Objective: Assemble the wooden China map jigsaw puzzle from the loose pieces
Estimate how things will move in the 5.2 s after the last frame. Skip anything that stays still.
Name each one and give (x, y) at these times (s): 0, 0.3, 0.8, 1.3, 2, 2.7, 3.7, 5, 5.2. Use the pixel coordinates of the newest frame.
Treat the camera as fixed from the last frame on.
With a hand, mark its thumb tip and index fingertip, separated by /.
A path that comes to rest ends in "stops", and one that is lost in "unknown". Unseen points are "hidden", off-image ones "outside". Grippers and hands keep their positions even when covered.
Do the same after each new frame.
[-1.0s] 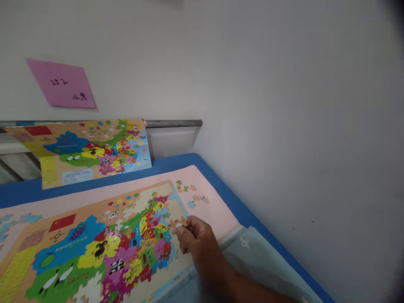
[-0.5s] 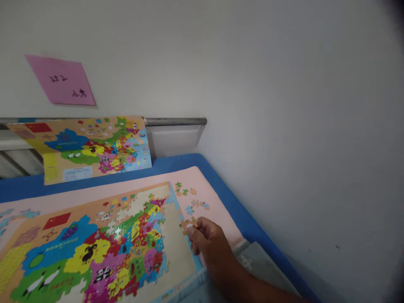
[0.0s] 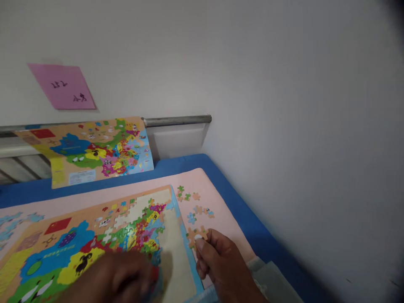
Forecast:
tan joined puzzle pieces: (198, 235) (197, 240) (192, 244) (191, 246) (189, 250) (189, 251) (192, 247) (190, 246) (189, 250)
right hand: (194, 237)/(199, 251) (196, 241)/(199, 256) (191, 245)/(196, 259) (190, 248)/(195, 262) (188, 253)/(193, 265) (188, 254)/(193, 266) (190, 249)/(194, 263) (189, 251)/(193, 263) (188, 253)/(193, 266)

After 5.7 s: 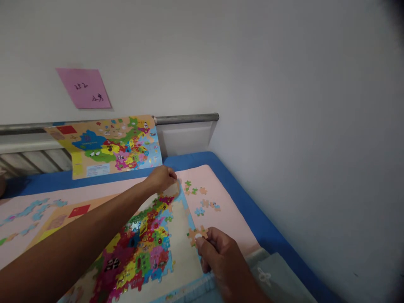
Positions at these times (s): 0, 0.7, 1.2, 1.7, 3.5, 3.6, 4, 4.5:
tan joined puzzle pieces: (198, 235) (197, 235) (197, 235) (197, 236) (82, 283) (67, 278) (88, 276) (77, 285)
green and tan puzzle piece: (187, 190) (187, 190) (187, 190) (188, 191) outside outside outside outside
left hand: (172, 180)/(176, 181) (177, 182)/(181, 182) (182, 183)/(185, 183) (186, 184)/(185, 184) outside unknown
right hand: (198, 237)/(200, 249) (197, 237)/(200, 249) (197, 237)/(200, 248) (197, 237)/(200, 249) (68, 292)/(84, 301) (55, 284)/(66, 295) (80, 282)/(88, 289) (65, 292)/outside

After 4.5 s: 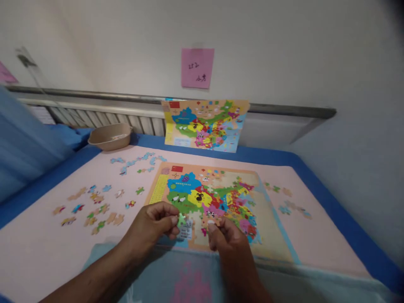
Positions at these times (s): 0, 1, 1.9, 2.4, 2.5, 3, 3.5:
tan joined puzzle pieces: (213, 221) (229, 239) (273, 229) (266, 228) (264, 227) (255, 224) (255, 223)
green and tan puzzle piece: (181, 220) (207, 210) (291, 228) stops
light blue puzzle piece: (285, 210) (285, 210) (285, 210) (291, 207) (286, 201) (253, 183) (238, 175)
left hand: (182, 215)/(178, 214) (212, 218)/(206, 217) (284, 205)/(284, 207) (288, 207)/(291, 206) (289, 201)/(290, 201) (258, 179)/(260, 180) (237, 173)/(239, 173)
right hand: (209, 221)/(214, 235) (229, 243)/(236, 255) (276, 233)/(270, 234) (271, 233)/(265, 235) (267, 232)/(264, 237) (256, 224)/(253, 235) (254, 221)/(255, 235)

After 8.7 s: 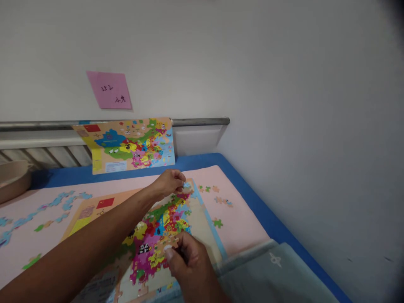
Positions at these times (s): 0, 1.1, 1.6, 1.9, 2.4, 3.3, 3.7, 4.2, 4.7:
tan joined puzzle pieces: (167, 247) (163, 255) (161, 258) (169, 248) (170, 246) (166, 248) (165, 248) (166, 246) (166, 251)
light blue puzzle piece: (187, 185) (214, 207) stops
blue and tan patterned puzzle piece: (228, 203) (228, 203) (232, 204) (203, 192) (157, 232) (164, 229) (162, 230) (156, 238) (158, 249)
left hand: (182, 184)/(186, 182) (214, 199)/(218, 201) (227, 203)/(229, 204) (199, 190)/(204, 192) (157, 224)/(160, 223) (160, 231)/(166, 227) (162, 229)/(163, 226) (158, 234)/(159, 236) (150, 251)/(155, 242)
right hand: (168, 251)/(173, 256) (165, 263)/(171, 265) (163, 267)/(164, 265) (168, 255)/(172, 262) (167, 246)/(171, 257) (163, 250)/(169, 263) (162, 251)/(168, 262) (161, 250)/(168, 261) (160, 253)/(166, 264)

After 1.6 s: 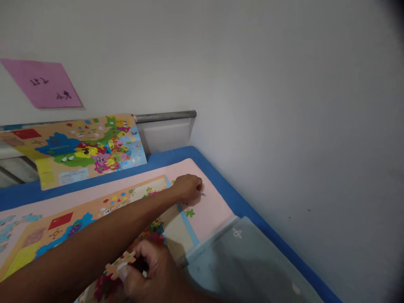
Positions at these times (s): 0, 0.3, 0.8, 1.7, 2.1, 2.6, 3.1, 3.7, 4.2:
tan joined puzzle pieces: (121, 265) (129, 252) (130, 249) (127, 252) (125, 253) (128, 251) (128, 256) (131, 245) (134, 244)
blue and tan patterned puzzle piece: (201, 192) (169, 187) (116, 239) (125, 233) (123, 236) (117, 246) (118, 256) hidden hidden
left hand: (195, 192)/(198, 192) (164, 186)/(169, 186) (111, 231)/(116, 229) (114, 237)/(123, 231) (116, 235)/(121, 231) (112, 242)/(116, 243) (100, 262)/(109, 251) outside outside
right hand: (123, 274)/(123, 271) (128, 260)/(133, 266) (126, 251)/(133, 260) (121, 257)/(131, 267) (119, 258)/(130, 266) (120, 257)/(132, 265) (119, 260)/(131, 268) (124, 249)/(138, 258) (123, 248)/(138, 255)

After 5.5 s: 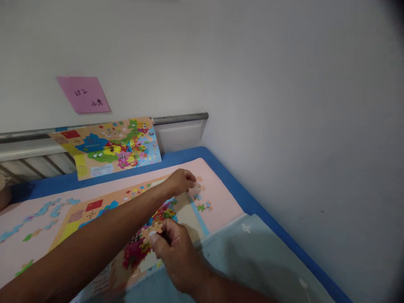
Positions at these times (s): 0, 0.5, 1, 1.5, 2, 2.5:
tan joined puzzle pieces: (152, 232) (150, 229) (103, 266) (113, 266) (114, 269) (118, 267)
left hand: (194, 186)/(196, 183) (104, 251)/(108, 255) (88, 267)/(97, 259) (98, 265)/(98, 268) (98, 266)/(95, 274) (101, 265)/(98, 270)
right hand: (155, 236)/(157, 240) (145, 232)/(154, 242) (94, 275)/(105, 280) (102, 277)/(114, 280) (103, 280)/(113, 283) (109, 277)/(113, 280)

